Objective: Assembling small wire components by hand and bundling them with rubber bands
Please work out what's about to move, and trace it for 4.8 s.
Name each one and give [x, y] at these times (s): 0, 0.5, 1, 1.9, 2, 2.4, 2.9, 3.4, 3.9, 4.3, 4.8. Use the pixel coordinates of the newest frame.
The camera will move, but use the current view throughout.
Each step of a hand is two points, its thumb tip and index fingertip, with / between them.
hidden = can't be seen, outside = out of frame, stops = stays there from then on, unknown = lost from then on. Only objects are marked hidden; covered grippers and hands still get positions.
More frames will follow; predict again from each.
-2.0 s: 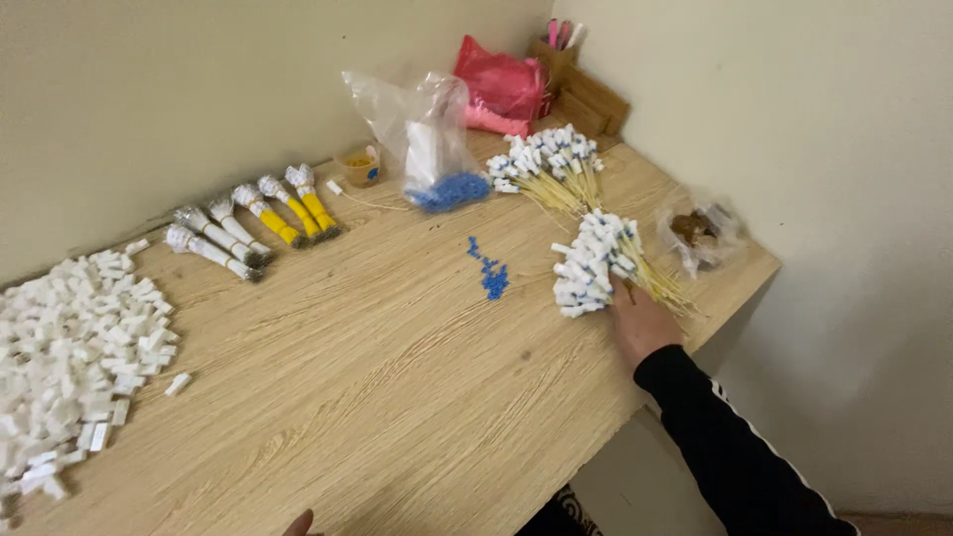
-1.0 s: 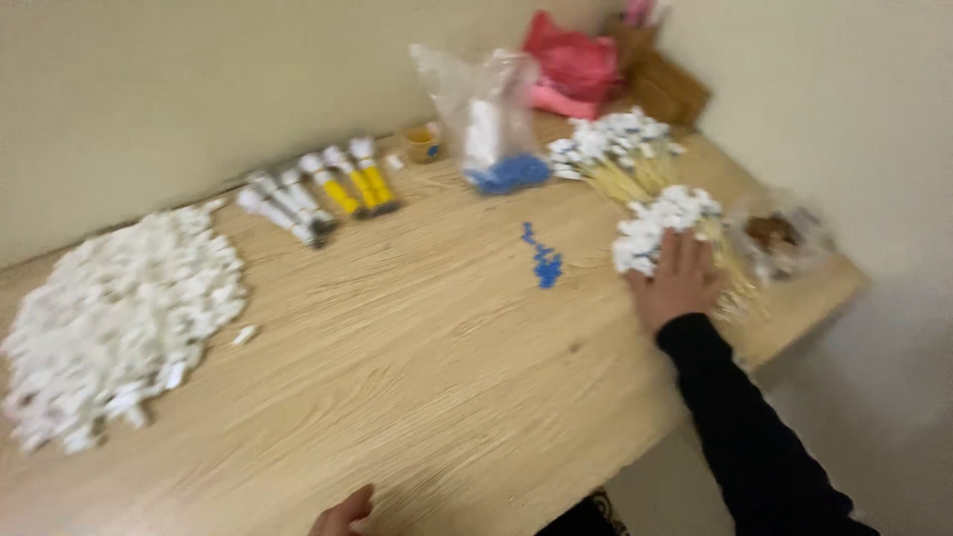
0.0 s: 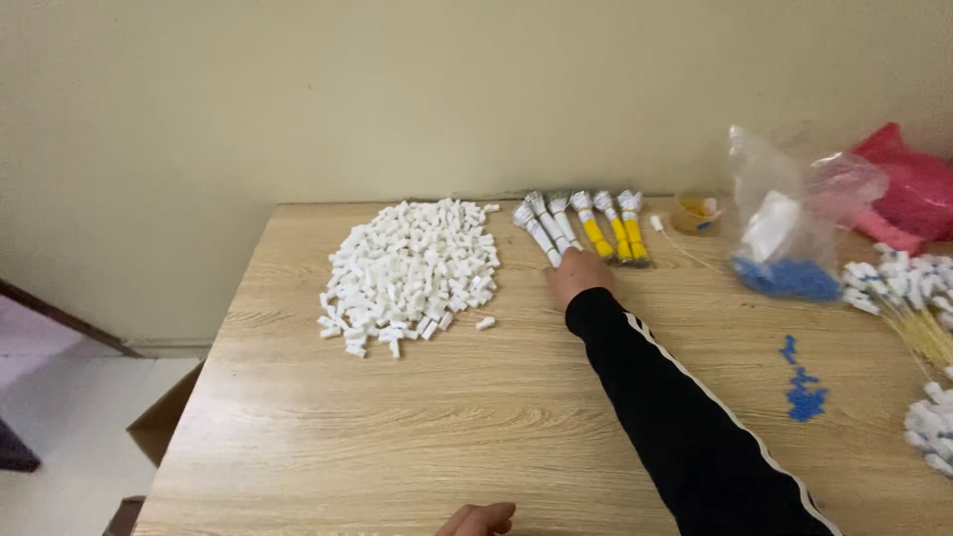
bundle of white wires: [541, 238] [545, 306] [606, 479] [601, 520] [604, 525] [601, 518] [583, 491] outside [572, 497] outside [572, 499]
printed white paper wrapper: [524, 217] [529, 276] hidden hidden hidden hidden hidden outside hidden hidden hidden
thin tan rubber band: hidden [556, 322] [597, 466] [603, 493] [604, 494] [608, 493] [603, 500] [583, 475] [604, 507] [633, 496] [601, 483]
left hand: [513, 534]/[514, 504] [509, 458]/[489, 419] [591, 482]/[591, 438] [603, 515]/[613, 473] [606, 518]/[615, 476] [601, 514]/[609, 467] [561, 488]/[564, 453] [579, 512]/[596, 509] [568, 497]/[566, 455] outside/[611, 518] [570, 501]/[569, 458]
right hand: [546, 270]/[569, 267] [569, 342]/[569, 355] [635, 471]/[642, 462] [622, 505]/[626, 505] [620, 503]/[623, 507] [628, 513]/[652, 530] [634, 521]/[632, 524] [609, 490]/[606, 454] [651, 530]/outside [656, 458]/[645, 463] [612, 525]/[606, 516]

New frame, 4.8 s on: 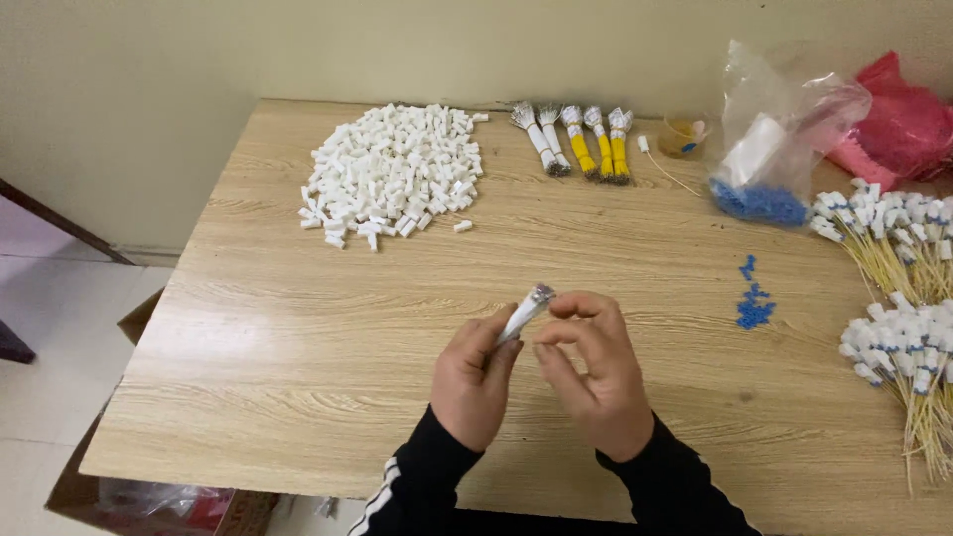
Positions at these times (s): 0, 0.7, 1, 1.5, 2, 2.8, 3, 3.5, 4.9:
bundle of white wires: [512, 328] [505, 373] [522, 388] [495, 328] [533, 355] [522, 352] [522, 353] [518, 345] [499, 319]
printed white paper wrapper: hidden [492, 433] [516, 444] [534, 336] [542, 334] [528, 323] [528, 325] [524, 319] [506, 300]
thin tan rubber band: [539, 316] [565, 323] hidden hidden hidden hidden hidden hidden hidden
thin tan rubber band: hidden hidden hidden [531, 336] [537, 345] [525, 335] [528, 339] [523, 333] [515, 359]
left hand: [514, 343]/[517, 307] [516, 365]/[538, 345] [529, 374]/[555, 368] [479, 312]/[474, 300] [540, 379]/[545, 360] [536, 362]/[543, 351] [536, 362]/[540, 346] [531, 352]/[543, 342] [500, 333]/[491, 297]
right hand: [545, 349]/[540, 342] [576, 327]/[570, 321] [565, 310]/[559, 305] [536, 350]/[531, 322] [555, 345]/[556, 295] [539, 336]/[542, 337] [540, 339]/[549, 346] [533, 339]/[539, 336] [526, 377]/[539, 379]

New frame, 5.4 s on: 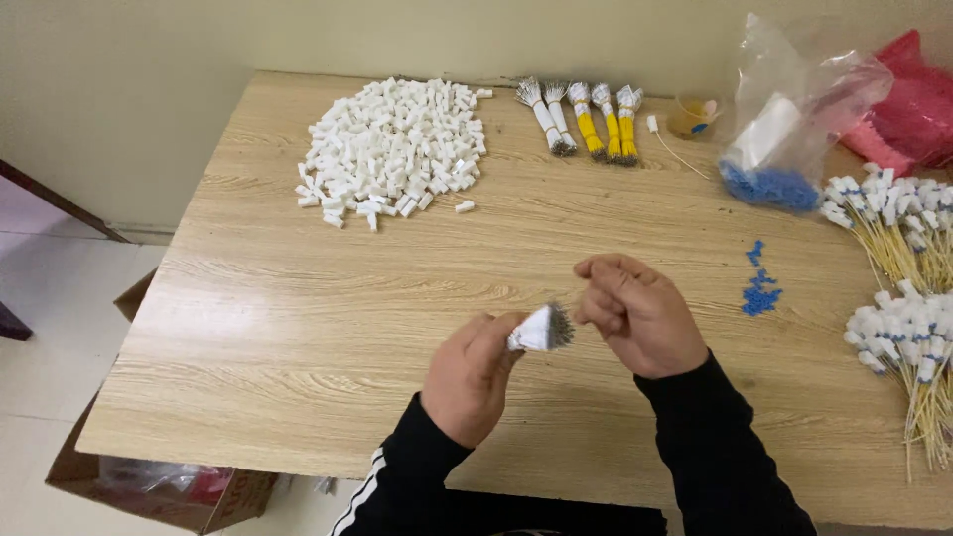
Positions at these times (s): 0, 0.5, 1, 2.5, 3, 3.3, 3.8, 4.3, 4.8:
bundle of white wires: [521, 337] [497, 318] [498, 314] [473, 322] [476, 320] [482, 300] [508, 270] [516, 309] [533, 342]
printed white paper wrapper: [533, 331] [501, 286] [506, 290] [471, 291] [475, 290] [481, 280] [508, 239] [526, 272] [544, 321]
thin tan rubber band: [570, 301] [513, 304] [507, 308] [609, 320] [605, 300] [708, 96] hidden hidden hidden
left hand: [518, 345]/[526, 317] [498, 318]/[510, 289] [501, 321]/[505, 285] [483, 316]/[490, 293] [484, 310]/[491, 306] [487, 300]/[498, 302] [517, 273]/[509, 238] [530, 314]/[518, 276] [541, 354]/[535, 308]
right hand: [598, 266]/[580, 273] [526, 312]/[520, 309] [519, 315]/[520, 306] [604, 319]/[607, 318] [603, 310]/[602, 311] [710, 100]/[706, 94] [655, 111]/[656, 136] [525, 292]/[524, 285] [568, 318]/[533, 291]

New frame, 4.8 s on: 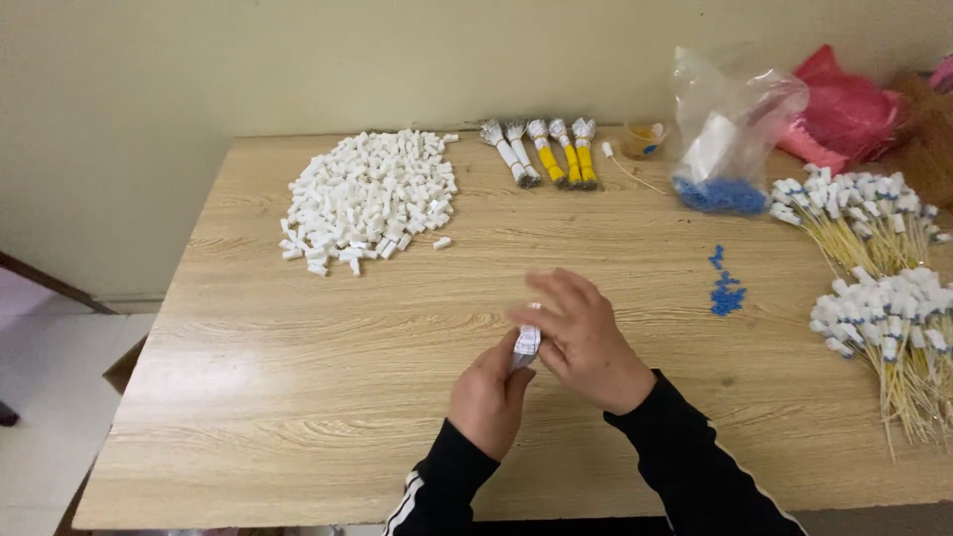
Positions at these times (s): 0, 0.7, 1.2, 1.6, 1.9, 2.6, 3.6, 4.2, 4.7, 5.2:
bundle of white wires: [520, 362] [537, 386] [483, 341] [481, 330] [500, 334] [527, 335] [544, 309] [596, 246] stops
printed white paper wrapper: [527, 341] [558, 372] [639, 313] outside hidden hidden hidden hidden hidden hidden
left hand: [528, 372]/[518, 329] [532, 404]/[544, 360] [479, 366]/[475, 327] [488, 353]/[469, 328] [506, 354]/[490, 318] [540, 376]/[505, 330] [481, 312]/[479, 288] [338, 205]/[311, 191] [313, 184]/[296, 170] [321, 181]/[314, 164]
right hand: [548, 335]/[512, 313] [563, 348]/[550, 321] [650, 297]/[650, 280] [826, 503]/[791, 472] [592, 395]/[583, 363] [515, 311]/[506, 309] [528, 318]/[527, 319] [557, 248]/[569, 221] [429, 136]/[433, 127] [401, 140]/[404, 141]

